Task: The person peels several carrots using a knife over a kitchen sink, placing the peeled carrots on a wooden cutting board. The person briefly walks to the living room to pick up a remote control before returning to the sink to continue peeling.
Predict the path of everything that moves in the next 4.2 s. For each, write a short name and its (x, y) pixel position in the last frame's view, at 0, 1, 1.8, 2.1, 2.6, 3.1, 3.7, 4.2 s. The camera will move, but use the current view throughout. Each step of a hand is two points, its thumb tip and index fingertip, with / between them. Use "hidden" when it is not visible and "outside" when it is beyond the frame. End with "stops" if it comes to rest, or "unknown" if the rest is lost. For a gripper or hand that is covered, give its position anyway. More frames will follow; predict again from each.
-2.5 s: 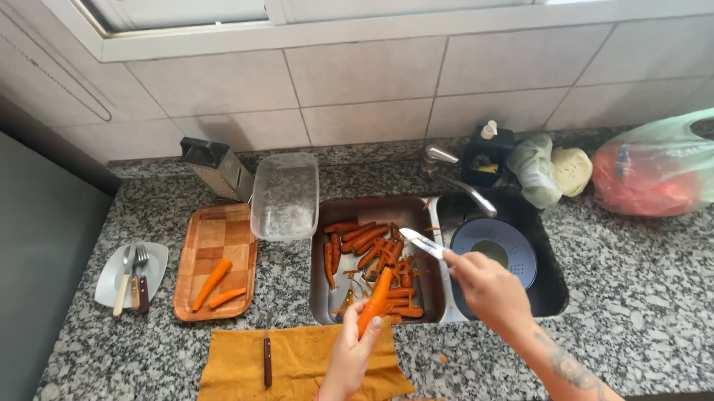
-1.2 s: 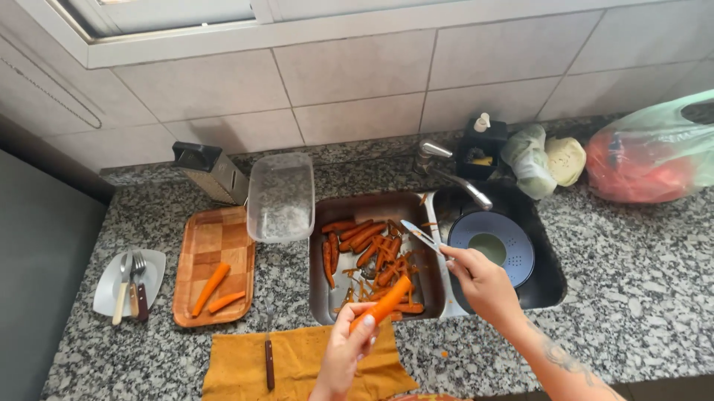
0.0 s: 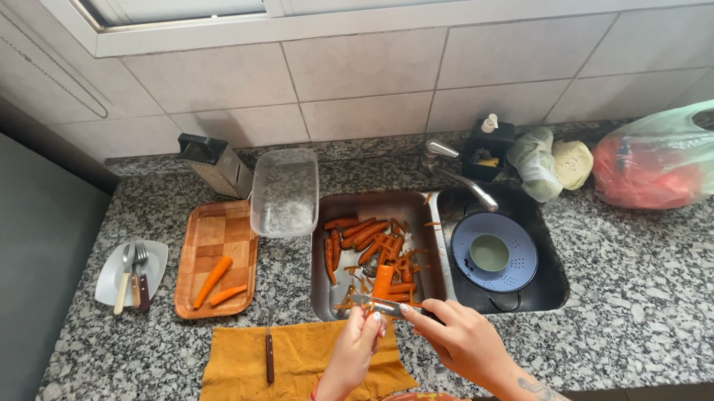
vegetable peeler: (390, 307) (425, 243) (398, 289) (416, 270) (441, 240) (419, 259) (431, 239) (411, 271)
left hand: (377, 313)/(381, 326) (372, 317)/(387, 305) (382, 308)/(384, 298) (393, 315)/(396, 297) (394, 316)/(397, 306) (389, 318)/(396, 304) (385, 315)/(382, 293) (377, 309)/(392, 299)
right hand: (423, 326)/(406, 310) (452, 265)/(442, 248) (433, 312)/(419, 291) (451, 287)/(429, 277) (467, 263)/(458, 249) (455, 282)/(439, 268) (457, 261)/(449, 245) (444, 296)/(431, 276)

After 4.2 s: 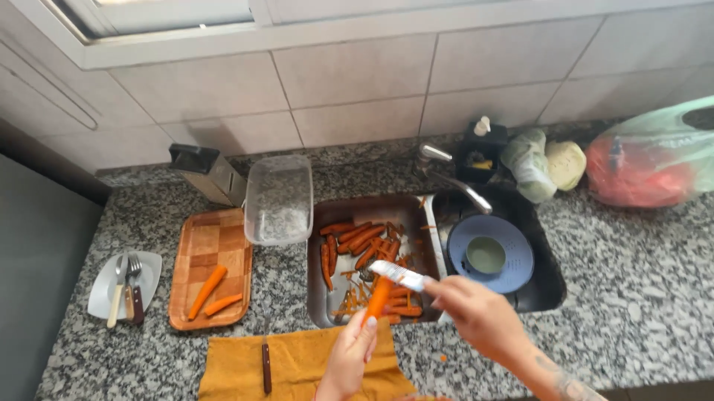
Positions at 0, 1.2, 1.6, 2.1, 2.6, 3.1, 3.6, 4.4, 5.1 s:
vegetable peeler: (406, 277) (390, 304) (395, 310) (432, 236) (400, 271) (422, 253) (421, 249) (399, 276) (387, 275)
carrot: (376, 301) (382, 301) (382, 294) (390, 304) (382, 300) (380, 302) (377, 308) (373, 307) (382, 319)
left hand: (373, 317)/(388, 305) (371, 315)/(397, 321) (376, 316)/(394, 321) (379, 322)/(399, 334) (375, 318)/(391, 320) (374, 317)/(390, 322) (367, 318)/(387, 327) (364, 318)/(382, 322) (377, 322)/(400, 328)
right hand: (440, 302)/(426, 282) (423, 328)/(410, 304) (429, 324)/(413, 309) (458, 264)/(445, 252) (431, 301)/(418, 276) (452, 276)/(439, 261) (460, 272)/(438, 258) (437, 299)/(417, 280) (416, 298)/(403, 279)

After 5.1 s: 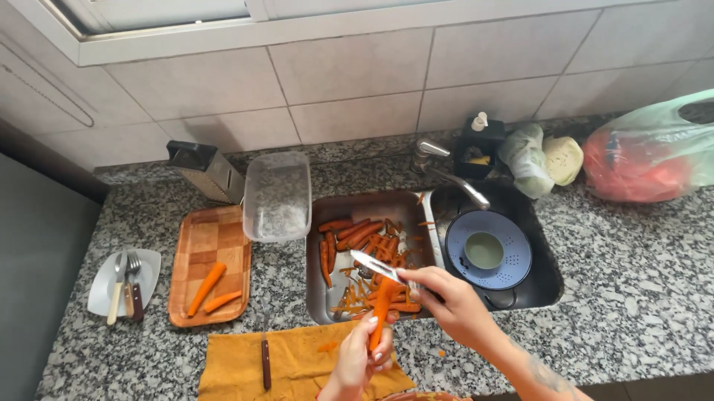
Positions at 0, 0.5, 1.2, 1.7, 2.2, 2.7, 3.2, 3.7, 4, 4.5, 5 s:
vegetable peeler: (384, 270) (428, 236) (389, 292) (411, 253) (422, 244) (427, 331) (412, 282) (426, 209) (406, 210) (407, 263) (445, 261)
carrot: (379, 313) (379, 307) (372, 307) (376, 308) (370, 313) (209, 281) (239, 286) stops
left hand: (374, 316)/(397, 322) (373, 317)/(390, 324) (369, 314)/(381, 323) (369, 317)/(383, 329) (361, 326)/(368, 341) (215, 289)/(209, 294) (334, 290)/(334, 289) (374, 301)/(377, 305) (350, 303)/(352, 310) (361, 264)/(363, 263) (359, 255)/(353, 254)
right hand: (413, 292)/(400, 273) (460, 260)/(446, 242) (436, 305)/(412, 289) (440, 277)/(425, 261) (441, 266)/(436, 243) (432, 360)/(434, 347) (420, 297)/(422, 288) (429, 247)/(422, 221) (431, 225)/(420, 198) (428, 280)/(420, 275) (453, 276)/(453, 293)

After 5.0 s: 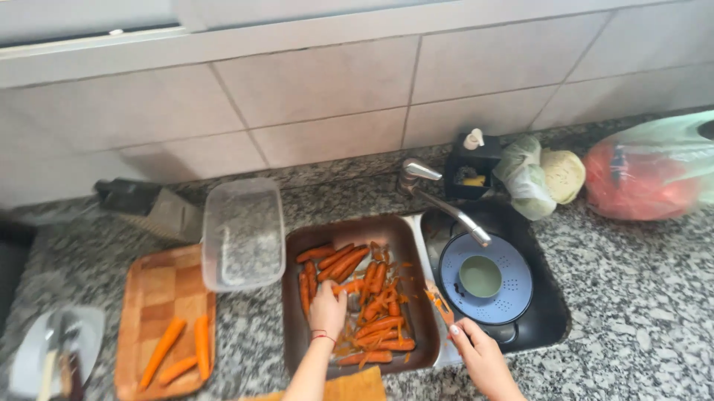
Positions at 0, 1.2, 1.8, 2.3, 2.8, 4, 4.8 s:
vegetable peeler: (442, 306) (359, 316) (391, 323) (443, 386) (387, 330) (400, 328) (401, 289)
carrot: (348, 287) (352, 362) outside (322, 378) (329, 361) (325, 373) (352, 382)
left hand: (343, 291)/(336, 289) (368, 369)/(357, 347) outside (334, 379)/(325, 368) (325, 346)/(338, 334) (315, 352)/(329, 342) outside/(352, 384)
right hand: (452, 325)/(453, 345) (368, 342)/(378, 350) (391, 354)/(397, 331) outside (379, 370)/(403, 356) (396, 352)/(411, 327) (443, 317)/(427, 296)

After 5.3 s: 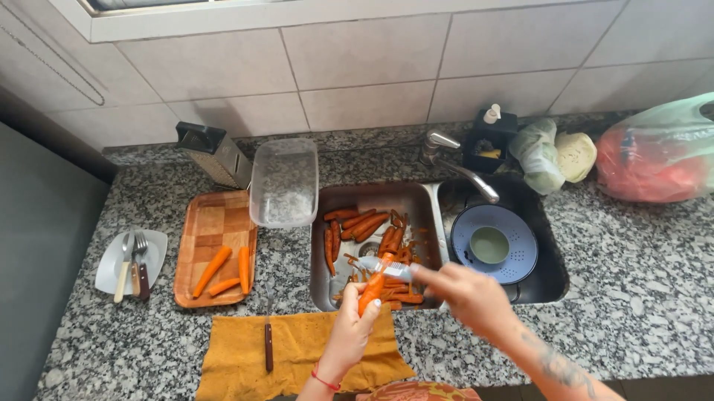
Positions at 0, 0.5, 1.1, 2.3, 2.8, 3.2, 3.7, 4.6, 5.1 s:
vegetable peeler: (392, 270) (385, 292) (388, 278) (383, 278) (380, 287) (420, 234) (421, 232) (385, 280) (413, 246)
left hand: (377, 299)/(375, 293) (381, 302)/(369, 297) (371, 292)/(372, 287) (363, 294)/(364, 294) (361, 292)/(368, 289) (354, 290)/(365, 290) (362, 289)/(377, 298) (362, 287)/(374, 308) (366, 279)/(370, 274)
right hand: (438, 284)/(411, 272) (426, 311)/(410, 289) (436, 300)/(414, 279) (430, 299)/(408, 279) (426, 307)/(402, 284) (449, 263)/(442, 243) (443, 255)/(434, 238) (425, 301)/(407, 279) (442, 274)/(433, 251)

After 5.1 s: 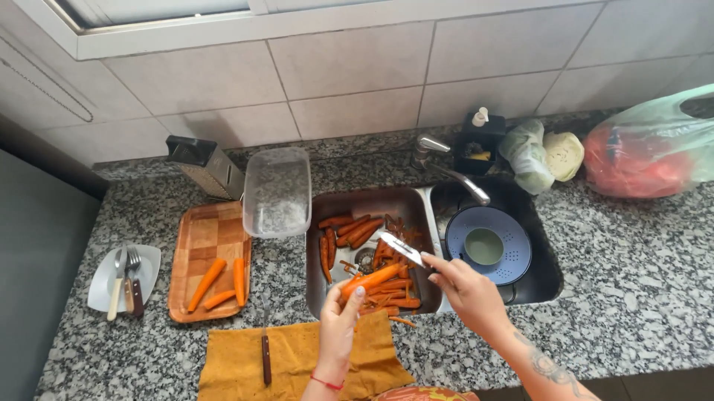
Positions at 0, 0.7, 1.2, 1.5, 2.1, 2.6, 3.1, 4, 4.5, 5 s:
vegetable peeler: (406, 251) (385, 283) (383, 304) (382, 292) (386, 279) (384, 291) (397, 259) (385, 288) (384, 289) (401, 255)
carrot: (370, 282) (364, 292) (376, 295) (376, 289) stops
left hand: (360, 286)/(364, 280) (371, 292)/(370, 275) (381, 319)/(387, 302) (380, 312)/(387, 295) (379, 300)/(386, 313) (374, 301)/(384, 295) (378, 302)/(381, 285) (372, 300)/(388, 303) (365, 294)/(382, 302) (366, 295)/(383, 308)
right hand: (436, 278)/(426, 254) (423, 307)/(409, 282) (420, 319)/(399, 298) (423, 306)/(404, 285) (426, 294)/(410, 273) (429, 307)/(409, 286) (436, 282)/(422, 262) (426, 306)/(409, 284) (429, 304)/(406, 287) (429, 281)/(420, 264)

